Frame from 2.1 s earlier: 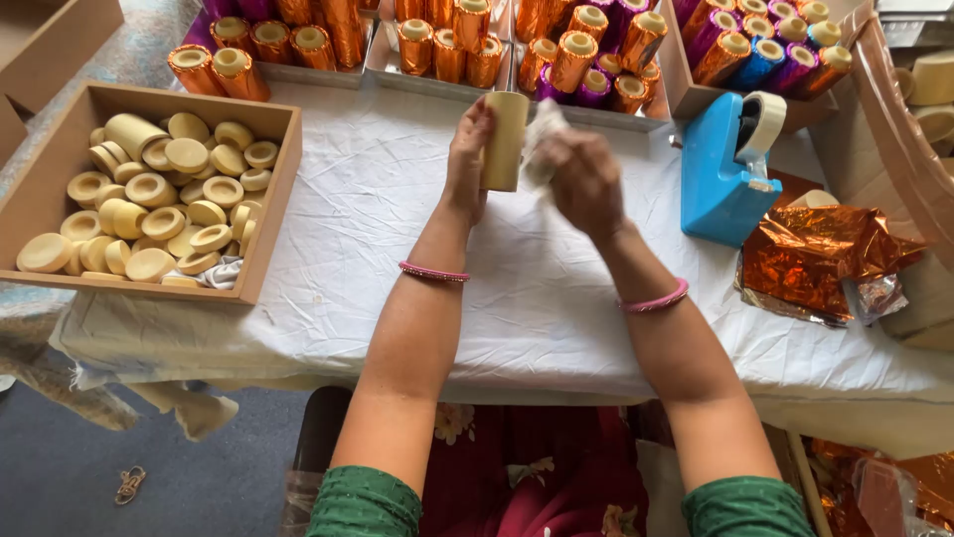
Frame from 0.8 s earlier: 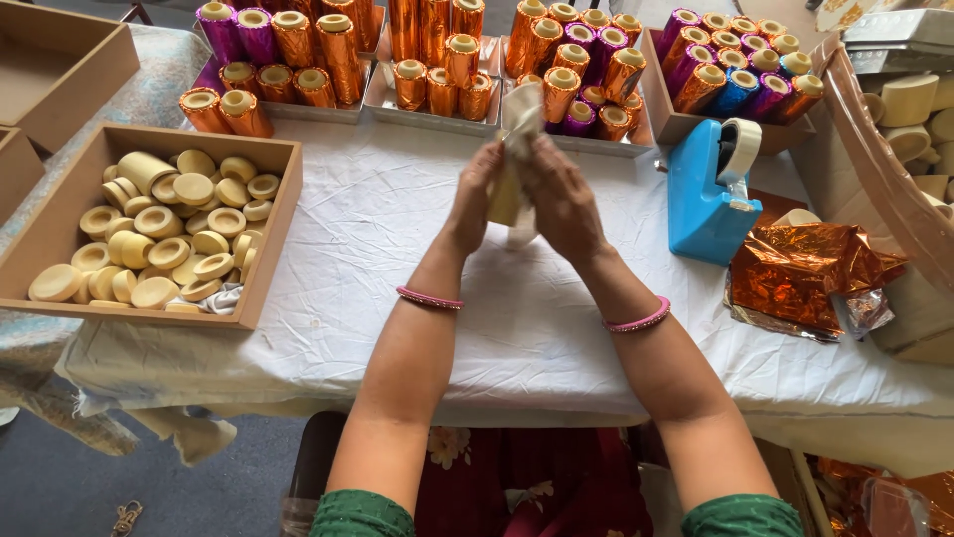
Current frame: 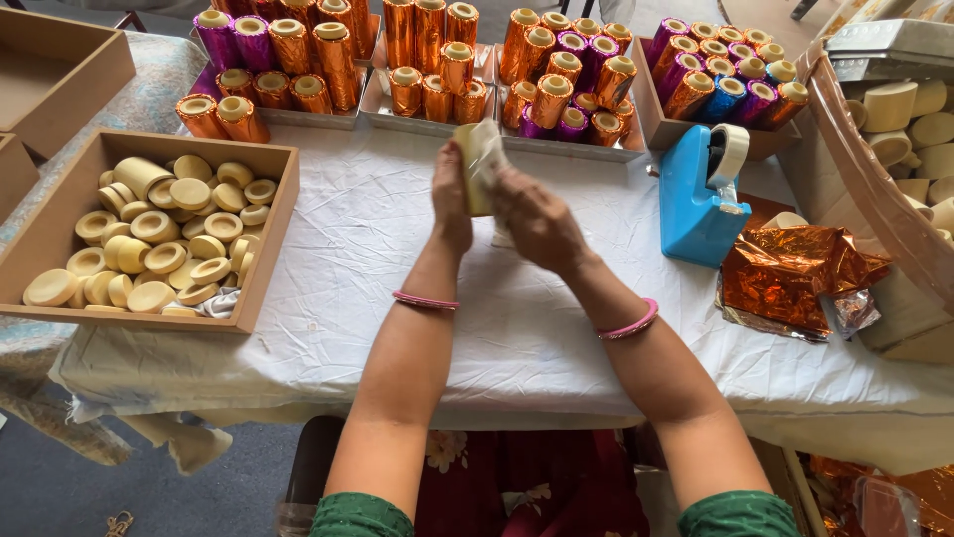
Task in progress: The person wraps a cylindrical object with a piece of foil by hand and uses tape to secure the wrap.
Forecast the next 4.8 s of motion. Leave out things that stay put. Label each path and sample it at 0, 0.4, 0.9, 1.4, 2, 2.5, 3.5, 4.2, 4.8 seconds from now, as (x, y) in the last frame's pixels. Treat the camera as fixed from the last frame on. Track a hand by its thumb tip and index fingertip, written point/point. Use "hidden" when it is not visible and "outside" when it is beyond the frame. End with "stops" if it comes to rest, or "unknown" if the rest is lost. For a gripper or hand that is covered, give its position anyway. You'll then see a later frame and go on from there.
beige cylindrical tube: (473, 170) (499, 195) (489, 194) (493, 175) (479, 161) (485, 164) (477, 179) stops
white wiping cloth: (490, 164) (515, 143) (523, 134) (527, 174) (497, 168) (498, 187) (552, 243) stops
left hand: (444, 147)/(469, 137) (489, 157)/(503, 143) (476, 148)/(495, 138) (473, 143)/(489, 139) (481, 147)/(483, 138) (480, 148)/(473, 135) (474, 150)/(459, 137) stops
right hand: (504, 194)/(502, 169) (527, 184)/(522, 153) (510, 187)/(503, 166) (521, 177)/(531, 149) (492, 216)/(484, 202) (506, 221)/(505, 216) (557, 207)/(566, 205) (555, 190)/(558, 185) (552, 187)/(570, 180)

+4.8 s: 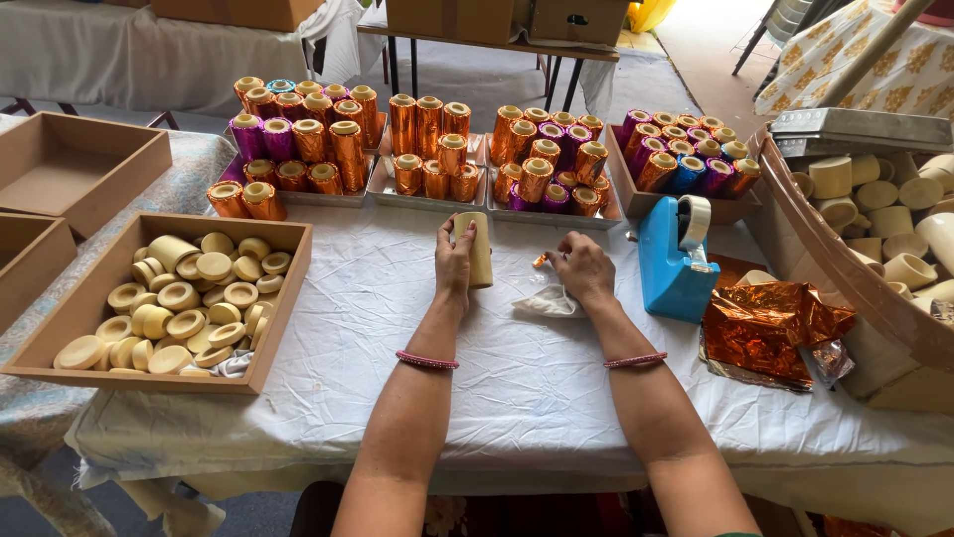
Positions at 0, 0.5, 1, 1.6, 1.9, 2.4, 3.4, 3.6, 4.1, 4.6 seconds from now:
beige cylindrical tube: (475, 249) (474, 249) (489, 248) (504, 248) (492, 253) (496, 240) (512, 244) (527, 241) (517, 269) (509, 268)
white wiping cloth: (546, 303) (546, 303) (536, 250) (533, 210) (510, 210) (517, 219) (521, 293) (535, 289) (546, 225) (527, 207)
left hand: (473, 224)/(458, 215) (480, 225)/(458, 217) (479, 226)/(468, 216) (487, 218)/(507, 210) (482, 221)/(510, 219) (504, 256)/(495, 217) (516, 259)/(511, 219) (542, 261)/(517, 211) (514, 235)/(535, 236) (472, 219)/(498, 209)
right hand: (546, 254)/(562, 247) (545, 266)/(545, 267) (546, 249)/(562, 222) (517, 251)/(546, 198) (481, 287)/(482, 226) (505, 249)/(508, 237) (512, 246)/(515, 214) (562, 212)/(527, 207) (530, 229)/(551, 189) (471, 284)/(481, 221)

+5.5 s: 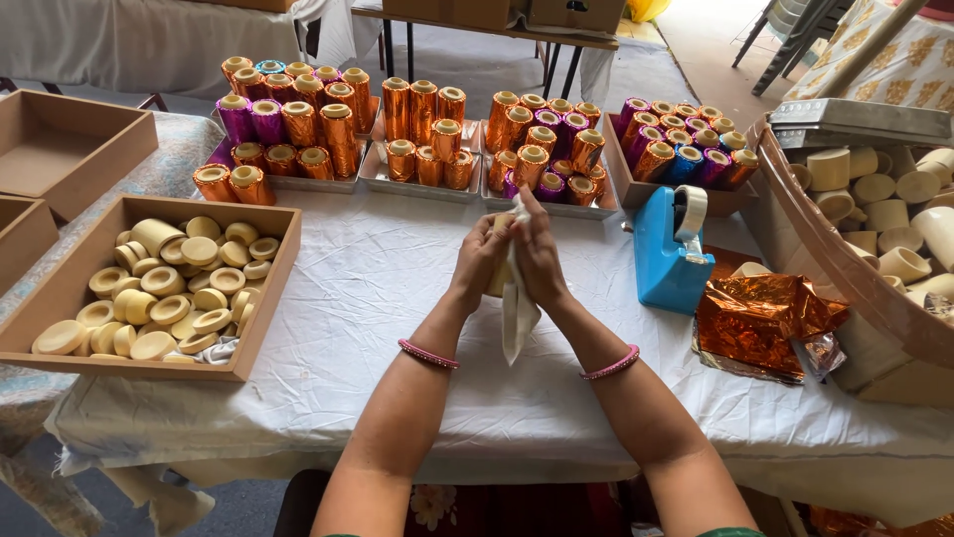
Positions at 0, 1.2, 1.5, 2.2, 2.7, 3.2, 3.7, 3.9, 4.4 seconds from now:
beige cylindrical tube: (498, 260) (465, 228) (466, 230) (466, 226) (476, 220) (471, 221) (476, 219) (474, 216) (462, 223)
white wiping cloth: (516, 295) (487, 219) (500, 257) (492, 214) (513, 245) (515, 240) (517, 243) (497, 247) (491, 222)
left hand: (505, 220)/(511, 215) (453, 205)/(437, 217) (448, 206)/(431, 205) (451, 204)/(435, 204) (469, 208)/(445, 195) (461, 208)/(445, 198) (469, 214)/(443, 186) (485, 219)/(441, 188) (451, 204)/(432, 212)
right hand: (518, 228)/(522, 189) (502, 238)/(491, 216) (499, 242)/(492, 221) (502, 240)/(495, 219) (505, 233)/(503, 215) (503, 237)/(503, 215) (510, 225)/(507, 219) (521, 221)/(515, 225) (490, 256)/(477, 225)

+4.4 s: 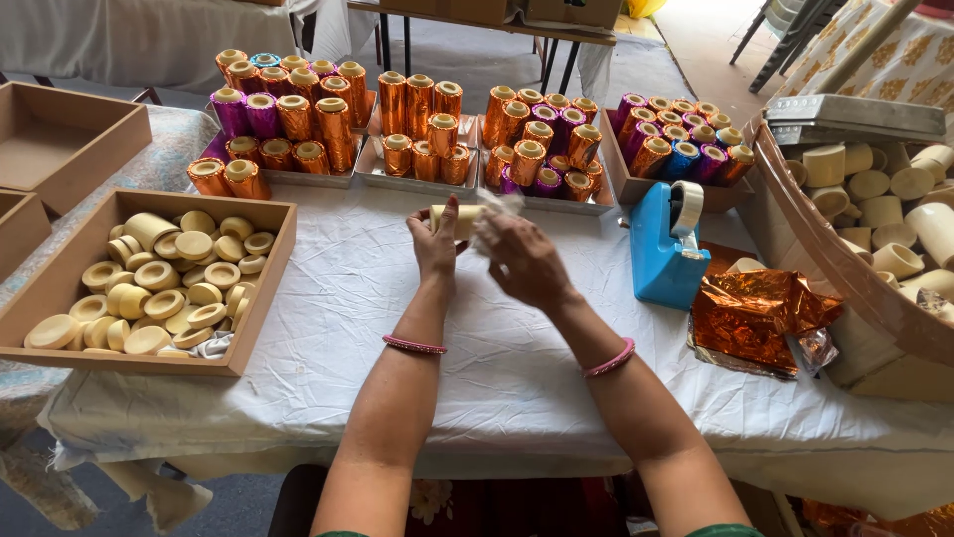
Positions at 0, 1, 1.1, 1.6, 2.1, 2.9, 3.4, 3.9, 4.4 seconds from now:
beige cylindrical tube: (462, 221) (481, 222) (483, 214) (478, 219) (484, 229) (472, 218) stops
white wiping cloth: (492, 221) (512, 234) (514, 228) (502, 221) (504, 219) (500, 223) stops
left hand: (452, 202)/(432, 210) (471, 203)/(443, 198) (483, 214)/(451, 199) (508, 238)/(482, 196) (507, 246)/(490, 216) (483, 218)/(469, 203) (483, 224)/(471, 203) (493, 230)/(477, 205) (478, 224)/(468, 203)
right hand: (491, 255)/(478, 223) (487, 254)/(503, 208) (494, 245)/(509, 204) (488, 249)/(494, 210) (488, 252)/(492, 217) (481, 265)/(479, 228) (485, 252)/(486, 220) (482, 259)/(482, 226) (479, 267)/(479, 232)

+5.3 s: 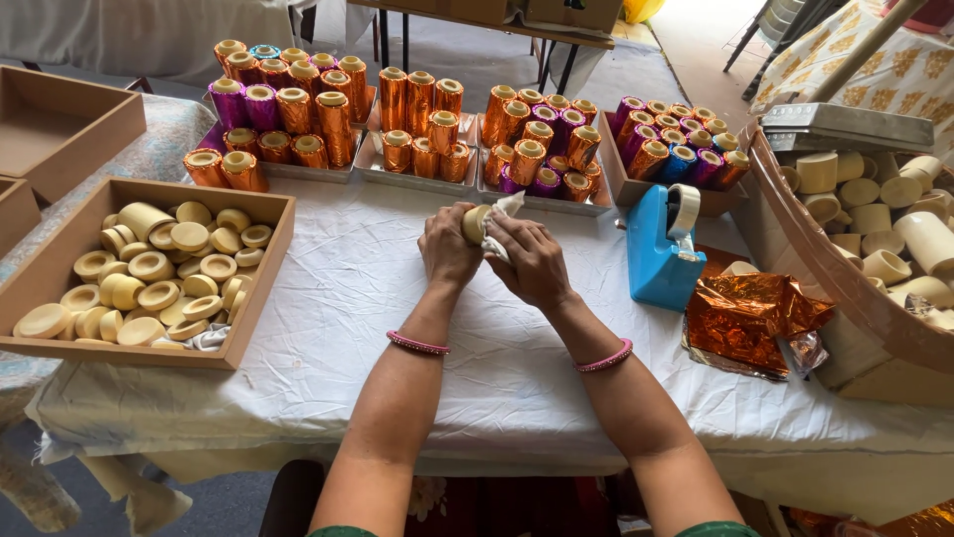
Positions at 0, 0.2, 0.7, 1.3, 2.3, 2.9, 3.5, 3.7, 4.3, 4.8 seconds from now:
beige cylindrical tube: (475, 224) (474, 222) (476, 222) (477, 225) (485, 200) (473, 205) (473, 205) (500, 250) (476, 199) (469, 201)
white wiping cloth: (499, 227) (497, 226) (500, 234) (500, 221) (481, 230) (487, 216) (500, 219) (513, 217) (482, 222) (483, 214)
left hand: (487, 233)/(475, 209) (486, 227)/(472, 207) (485, 229)/(470, 207) (494, 231)/(476, 209) (468, 204)/(488, 196) (447, 197)/(484, 195) (447, 200)/(468, 195) (494, 214)/(512, 214) (442, 197)/(479, 197) (444, 202)/(473, 199)
right hand: (483, 254)/(487, 222) (477, 263)/(480, 228) (484, 255)/(489, 227) (484, 250)/(490, 212) (464, 255)/(484, 207) (457, 281)/(468, 217) (453, 295)/(452, 235) (512, 226)/(522, 188) (457, 272)/(454, 226) (460, 269)/(467, 218)

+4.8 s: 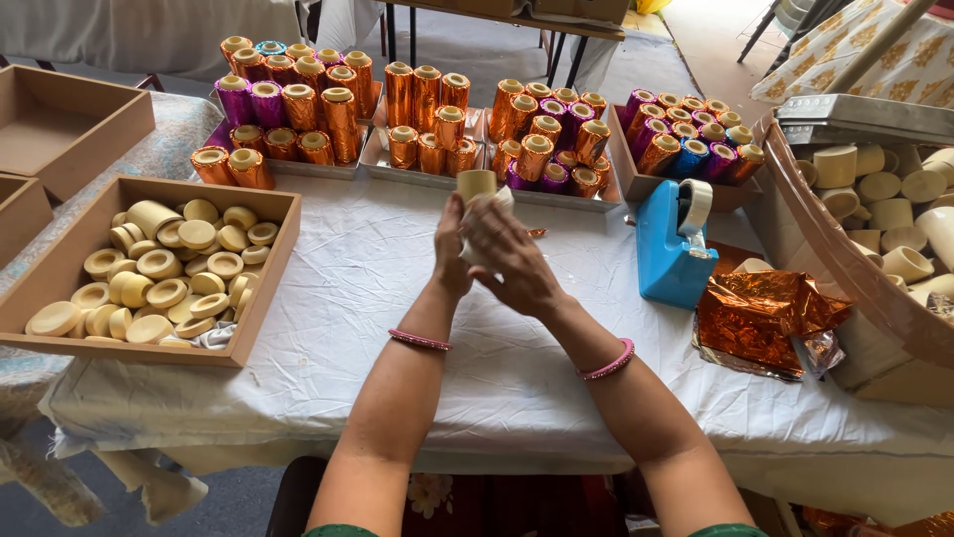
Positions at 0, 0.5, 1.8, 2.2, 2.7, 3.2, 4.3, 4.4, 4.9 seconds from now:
beige cylindrical tube: (475, 197) (507, 230) (519, 257) (462, 205) (497, 221) (495, 237) hidden hidden hidden
white wiping cloth: (489, 210) (535, 220) (534, 204) (473, 235) (508, 197) (503, 210) (502, 220) (496, 214) (488, 210)
left hand: (450, 198)/(479, 195) (499, 208)/(502, 195) (517, 217)/(530, 208) (435, 194)/(470, 192) (516, 237)/(497, 195) (514, 249)/(499, 212) (521, 262)/(505, 226) (514, 255)/(500, 227) (510, 253)/(497, 220)
right hand: (466, 265)/(473, 214) (538, 210)/(533, 187) (529, 222)/(540, 187) (474, 270)/(480, 249) (516, 236)/(505, 220) (494, 248)/(494, 225) (504, 247)/(501, 227) (496, 257)/(491, 233) (482, 259)/(482, 234)

